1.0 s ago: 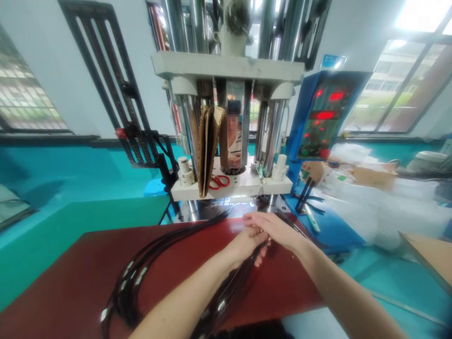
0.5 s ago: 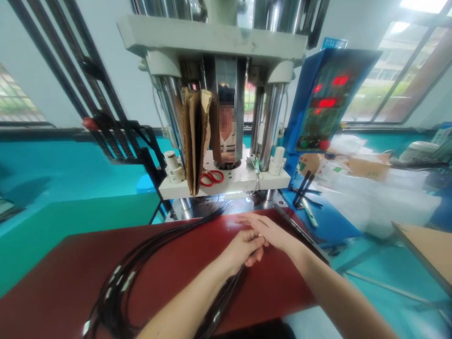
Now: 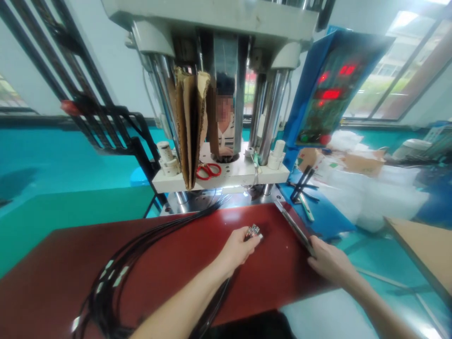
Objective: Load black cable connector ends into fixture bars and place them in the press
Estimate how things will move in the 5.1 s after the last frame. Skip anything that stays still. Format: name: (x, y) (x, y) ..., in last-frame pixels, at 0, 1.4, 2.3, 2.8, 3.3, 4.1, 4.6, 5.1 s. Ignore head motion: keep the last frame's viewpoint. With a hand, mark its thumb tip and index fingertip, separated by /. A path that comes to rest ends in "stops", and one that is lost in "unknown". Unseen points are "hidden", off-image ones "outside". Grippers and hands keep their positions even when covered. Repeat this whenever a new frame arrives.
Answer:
black cable bundle with connectors: (218, 299) (217, 319) (219, 324) (221, 311) (222, 301) (222, 308) (222, 303) (222, 302)
metal fixture bar: (295, 228) (259, 229) (258, 234) (257, 234) (258, 235) (250, 235) stops
left hand: (262, 237)/(253, 240) (263, 255)/(257, 260) (261, 250)/(258, 259) (262, 249)/(256, 255) (250, 236)/(246, 244) (252, 237)/(246, 245) (248, 235)/(243, 245) (247, 239)/(245, 249)
right hand: (316, 256)/(313, 253) (268, 249)/(259, 239) (266, 249)/(257, 240) (269, 250)/(260, 237) (270, 249)/(262, 236) (264, 250)/(256, 238) (267, 252)/(259, 239) (267, 254)/(259, 241)

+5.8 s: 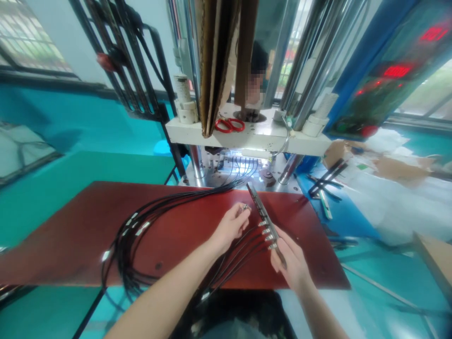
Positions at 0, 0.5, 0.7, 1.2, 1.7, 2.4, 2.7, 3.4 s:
black cable bundle with connectors: (227, 266) (222, 265) (220, 264) (214, 263) (211, 260) (208, 262) (204, 265) (208, 263)
metal fixture bar: (266, 221) (264, 223) (262, 224) (263, 225) (263, 225) stops
left hand: (251, 209)/(250, 214) (259, 218)/(250, 224) (258, 217)/(248, 223) (242, 204)/(238, 211) (241, 204)/(239, 211) (250, 216)/(239, 218) (237, 202)/(235, 210) (241, 210)/(239, 218)

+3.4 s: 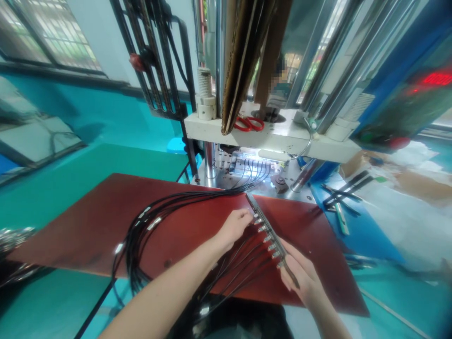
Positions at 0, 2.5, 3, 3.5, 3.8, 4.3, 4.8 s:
black cable bundle with connectors: (227, 275) hidden hidden (254, 222) (254, 222) hidden hidden
black cable bundle with connectors: (152, 211) (170, 201) (168, 202) (165, 202) (158, 207) (163, 212) (168, 210)
metal fixture bar: (271, 236) (264, 221) stops
metal fixture bar: hidden hidden hidden hidden (253, 175) (280, 180) (304, 212)
left hand: (253, 216)/(250, 224) (242, 193)/(245, 186) (239, 191)/(244, 183) (264, 201)/(264, 194) (269, 204)/(279, 207) (288, 248)/(293, 257) (283, 224)/(287, 229)

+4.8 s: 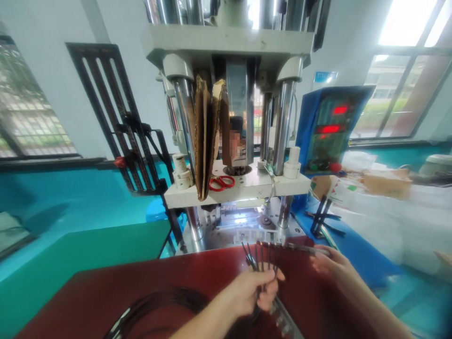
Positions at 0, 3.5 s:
black cable bundle with connectors: (148, 306) (116, 288)
metal fixture bar: (281, 311) (285, 279)
metal fixture bar: (295, 248) (285, 254)
right hand: (316, 252)/(314, 248) (322, 303)/(307, 293)

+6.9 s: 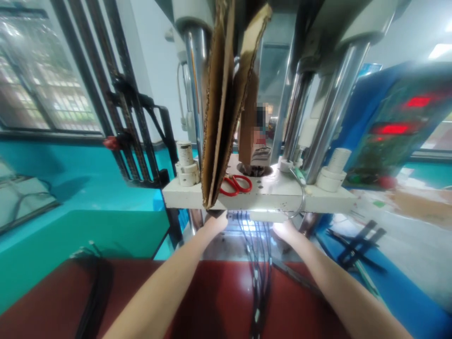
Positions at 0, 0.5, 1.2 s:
left hand: (224, 217)/(229, 212) (264, 231)/(264, 215) (267, 228)/(264, 214)
right hand: (275, 220)/(266, 215) (266, 226)/(260, 224) (266, 219)/(261, 215)

